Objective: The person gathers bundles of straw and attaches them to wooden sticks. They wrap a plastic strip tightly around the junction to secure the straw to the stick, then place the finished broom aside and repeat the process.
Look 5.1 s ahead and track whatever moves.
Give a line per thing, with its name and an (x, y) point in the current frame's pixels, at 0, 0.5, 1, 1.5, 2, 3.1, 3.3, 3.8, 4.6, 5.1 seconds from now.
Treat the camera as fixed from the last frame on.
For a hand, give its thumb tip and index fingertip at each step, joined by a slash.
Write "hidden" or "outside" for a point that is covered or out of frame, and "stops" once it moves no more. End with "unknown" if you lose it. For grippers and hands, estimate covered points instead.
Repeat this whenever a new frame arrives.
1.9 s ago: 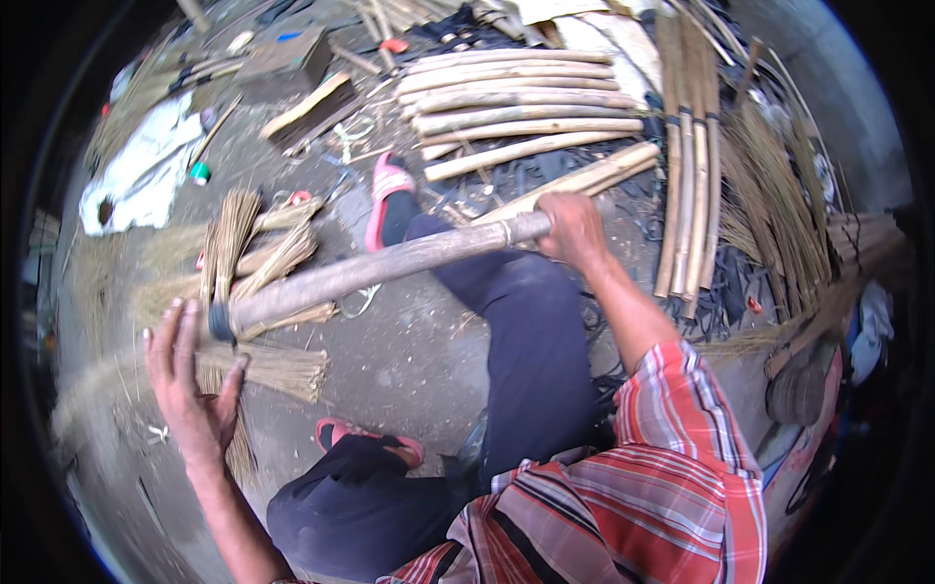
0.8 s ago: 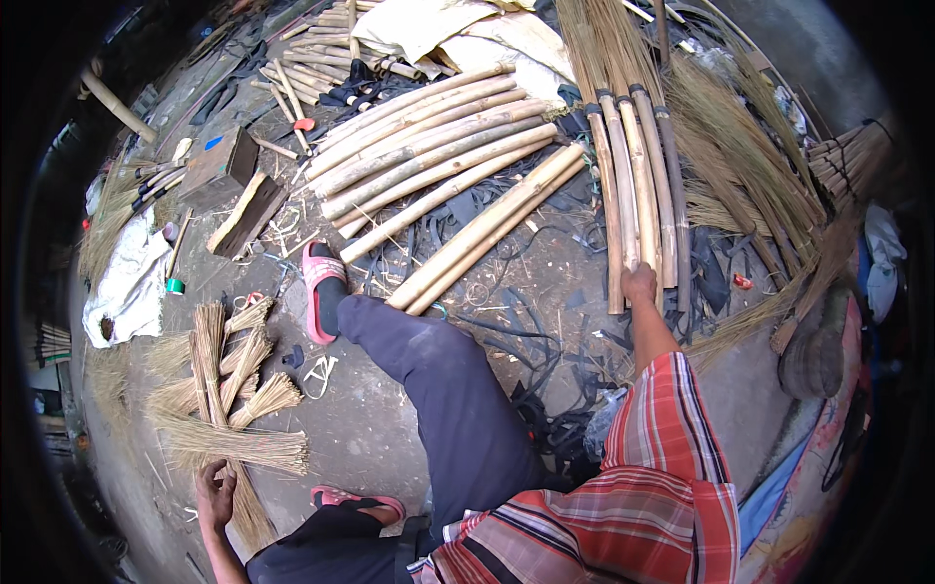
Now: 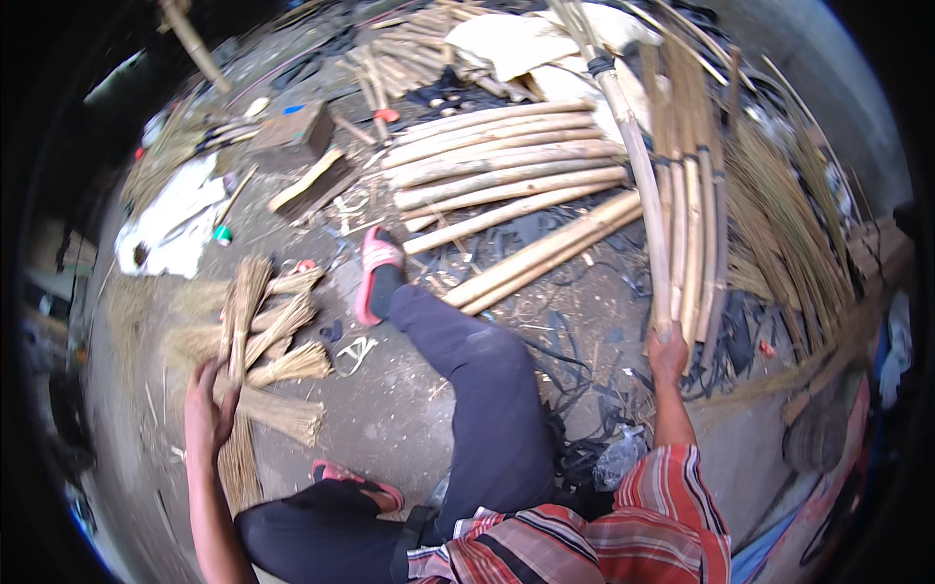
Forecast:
straw broom with pale handle: (625, 120) (372, 254) (336, 371) (309, 390) (315, 409) (332, 424) (328, 428) (332, 425) (323, 426) (333, 435)
black binding strip: hidden hidden hidden hidden hidden (332, 442) (334, 442) (342, 444) (374, 446) (357, 453)
left hand: (233, 389)/(221, 361) (239, 344)/(211, 285) (261, 418)/(258, 404) (284, 432)/(289, 435) (324, 451)/(317, 445) (356, 454)/(331, 443) (353, 453)/(319, 441) (356, 453)/(337, 439) (345, 456)/(344, 452) (345, 471)/(351, 479)
right hand: (653, 327)/(666, 324) (625, 300)/(631, 295) (595, 257)/(587, 230) (565, 326)/(570, 322) (576, 325)/(580, 321) (344, 444)/(350, 452) (342, 443)/(349, 453) (342, 441)/(347, 453) (395, 448)/(408, 451) (347, 445)/(344, 442)

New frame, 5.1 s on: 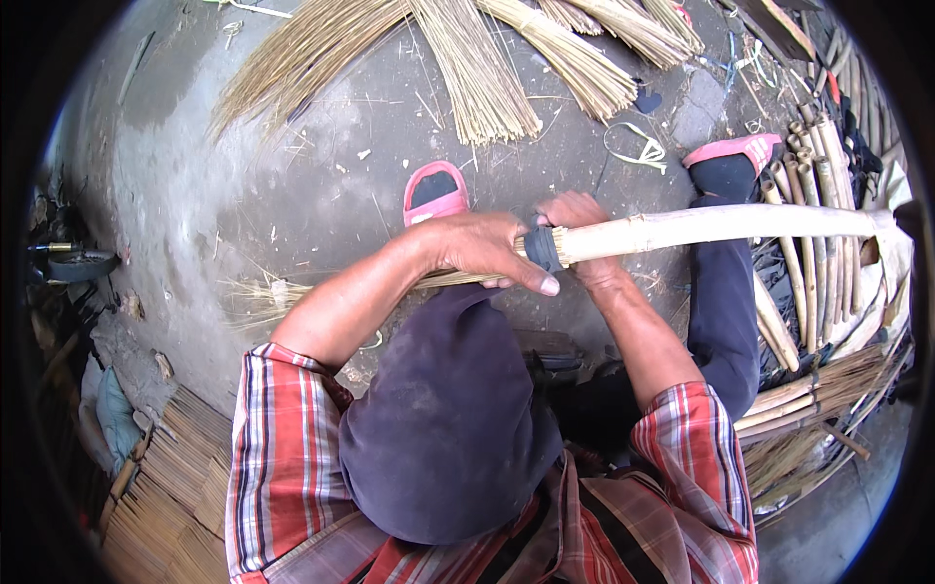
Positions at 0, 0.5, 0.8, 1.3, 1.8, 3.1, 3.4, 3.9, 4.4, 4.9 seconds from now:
straw broom with pale handle: (592, 242) (578, 193) (605, 177) (564, 184) (556, 176) (592, 147) (595, 162) (551, 164) (567, 182) (551, 177)
black binding strip: (542, 247) (533, 197) (520, 191) (535, 215) (540, 214) (508, 167) (493, 156) (518, 198) stops
left hand: (551, 294)/(518, 283) (551, 246)/(527, 218) (536, 237)/(509, 215) (529, 219)/(505, 192) (502, 204)/(492, 194) (525, 208)/(500, 193) (509, 210)/(493, 197) (511, 212)/(498, 193) (527, 229)/(510, 191) (516, 210)/(488, 194)
right hand: (538, 221)/(541, 215) (557, 217)/(559, 210) (512, 164)/(525, 186) (550, 235)/(538, 245) (562, 232)/(546, 245) (535, 161)/(552, 175) (486, 155)/(501, 167) (539, 230)/(533, 232) (543, 203)/(536, 210) (545, 215)/(542, 236)

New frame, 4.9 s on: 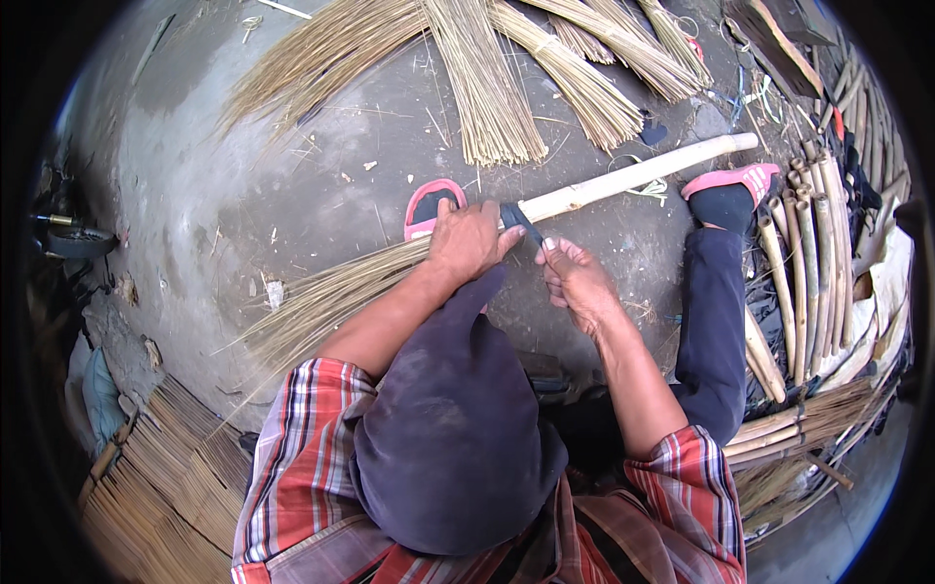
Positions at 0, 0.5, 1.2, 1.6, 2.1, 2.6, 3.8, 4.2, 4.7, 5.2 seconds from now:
straw broom with pale handle: (552, 203) (554, 206) (564, 222) (617, 199) (591, 210) (582, 205) (571, 216) (589, 241) (609, 191) (615, 201)
black binding strip: (524, 223) (531, 260) (522, 246) (528, 234) (528, 237) (523, 214) (565, 255) (531, 260) (535, 219) (528, 234)
left hand: (515, 233)/(489, 215) (516, 229)/(487, 220) (535, 239)/(523, 247) (529, 255)/(515, 234) (535, 245)/(515, 234) (536, 243)/(524, 219) (530, 237)/(506, 231) (546, 255)/(542, 266) (533, 248)/(518, 224) (528, 252)/(515, 226)
right hand: (544, 241)/(539, 262) (551, 327)/(554, 349) (540, 245)/(535, 241) (540, 213)/(542, 198) (537, 235)/(543, 243) (556, 231)/(563, 217) (616, 305)/(622, 332) (564, 247)/(550, 238) (547, 211)/(551, 195) (543, 225)/(542, 216)

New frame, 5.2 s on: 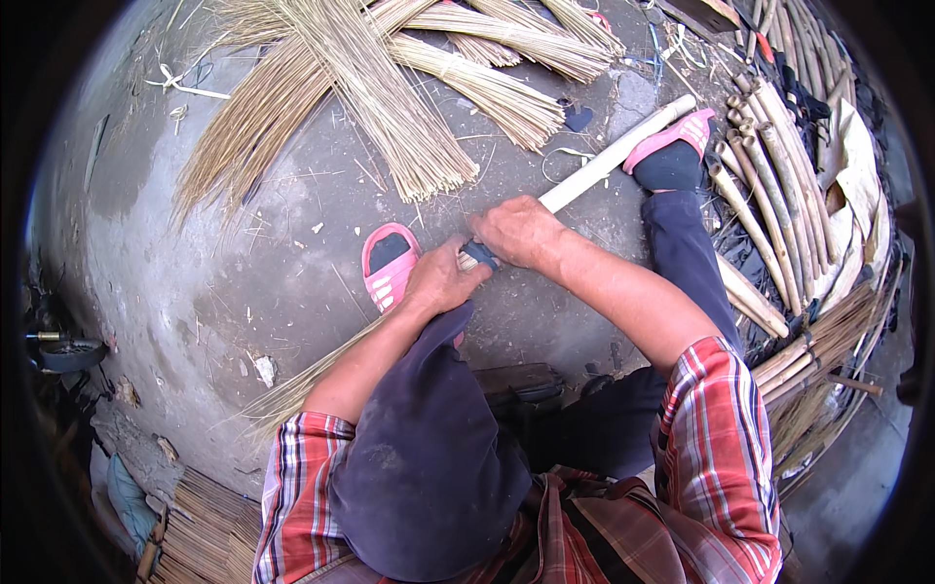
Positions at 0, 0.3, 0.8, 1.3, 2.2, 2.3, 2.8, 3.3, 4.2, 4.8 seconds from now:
straw broom with pale handle: (558, 197) (519, 219) (518, 222) (517, 226) (520, 224) (518, 225) (506, 234) (543, 209) (514, 177) (774, 202)
black binding strip: (481, 254) (480, 249) (482, 249) (480, 249) (481, 252) (483, 251) (484, 251) (483, 255) (423, 196) (804, 178)
left hand: (486, 271)/(469, 248) (489, 264)/(476, 254) (489, 258)/(477, 248) (490, 257)/(475, 247) (484, 277)/(469, 252) (482, 275)/(466, 252) (491, 272)/(472, 248) (495, 288)/(480, 280) (455, 267)/(438, 176) (784, 309)/(826, 246)
right hand: (493, 241)/(490, 232) (503, 262)/(502, 262) (496, 277)/(502, 269) (500, 264)/(510, 255) (500, 263)/(506, 255) (497, 265)/(506, 261) (510, 228)/(504, 220) (496, 246)/(487, 234) (770, 254)/(811, 229) (671, 386)/(675, 392)

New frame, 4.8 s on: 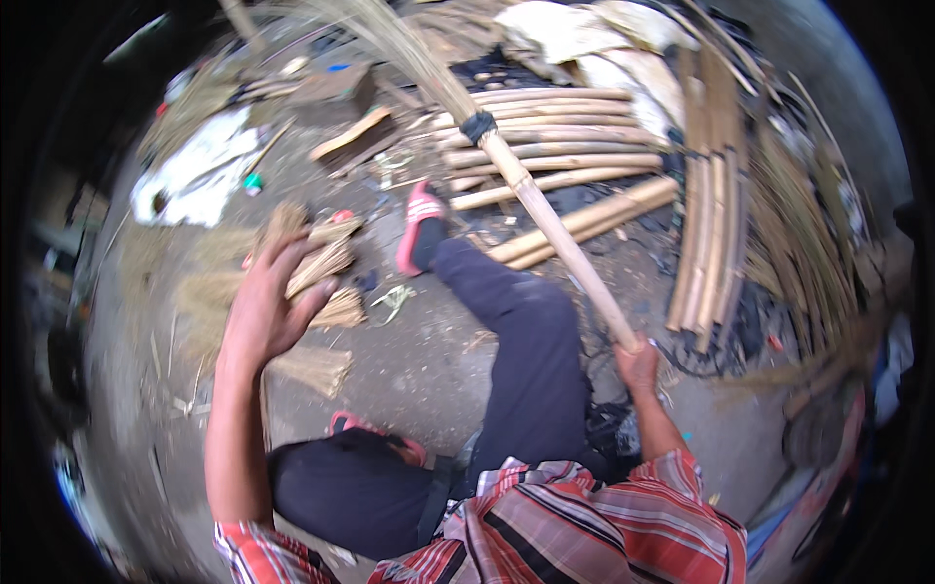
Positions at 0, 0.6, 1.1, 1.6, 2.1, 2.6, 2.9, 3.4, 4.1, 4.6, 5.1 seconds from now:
straw broom with pale handle: (504, 161) (715, 182) (693, 201) stops
black binding strip: (478, 127) (719, 131) (696, 138) stops
handful of loose straw: hidden hidden hidden hidden (269, 348) (269, 348) (270, 344) (261, 339) (255, 332) (218, 240) (190, 420)
left hand: (323, 287)/(313, 244) (325, 328)/(316, 301) (322, 337)/(314, 317) (262, 343)/(262, 330) (321, 394)/(323, 390) (315, 382)/(315, 377) (319, 376)/(307, 366) (320, 376)/(297, 362) (339, 372)/(323, 355) (336, 367)/(328, 354) (234, 398)/(253, 406)
right hand: (615, 340)/(628, 339) (688, 301)/(701, 306) (640, 333)/(642, 337) (471, 228)/(473, 223) (314, 350)/(322, 327) (307, 358)/(316, 349) (303, 349)/(310, 345) (300, 352)/(309, 342) (304, 337)/(309, 329) (261, 272)/(273, 278) (297, 403)/(294, 387)

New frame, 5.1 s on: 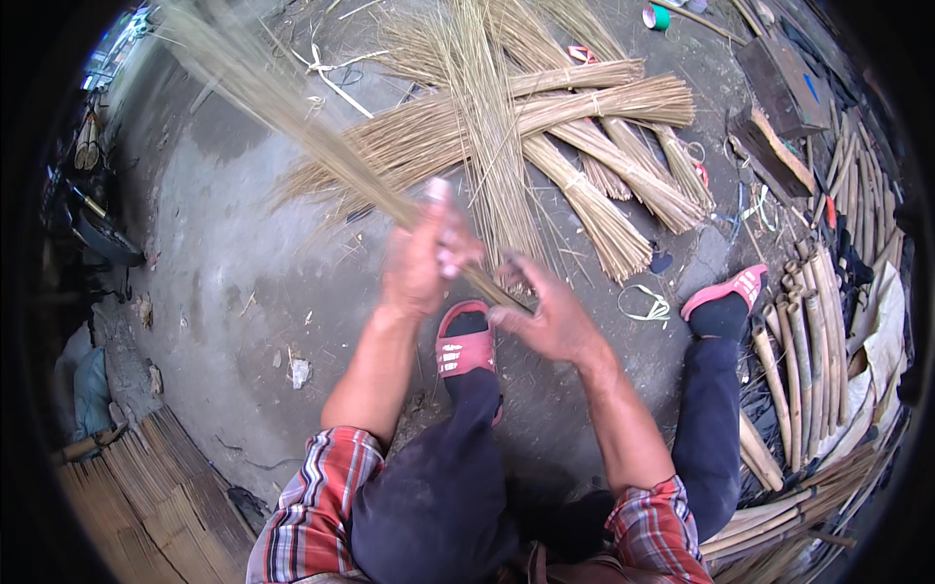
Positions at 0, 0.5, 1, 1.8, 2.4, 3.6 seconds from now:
handful of loose straw: (329, 149) (285, 164) (546, 163) (813, 387) (837, 418) (584, 93)
pale wooden stick: hidden hidden hidden (757, 432) (809, 445) (617, 235)
left hand: (440, 191)/(449, 231) (400, 196)/(408, 228) (607, 186)/(618, 235) (665, 301)/(644, 285) (681, 265)/(662, 252) (395, 173)/(427, 164)
right hand: (502, 296)/(509, 257) (572, 268)/(574, 251) (600, 301)/(608, 279) (734, 398)/(714, 413) (769, 422)/(765, 423) (637, 231)/(644, 218)

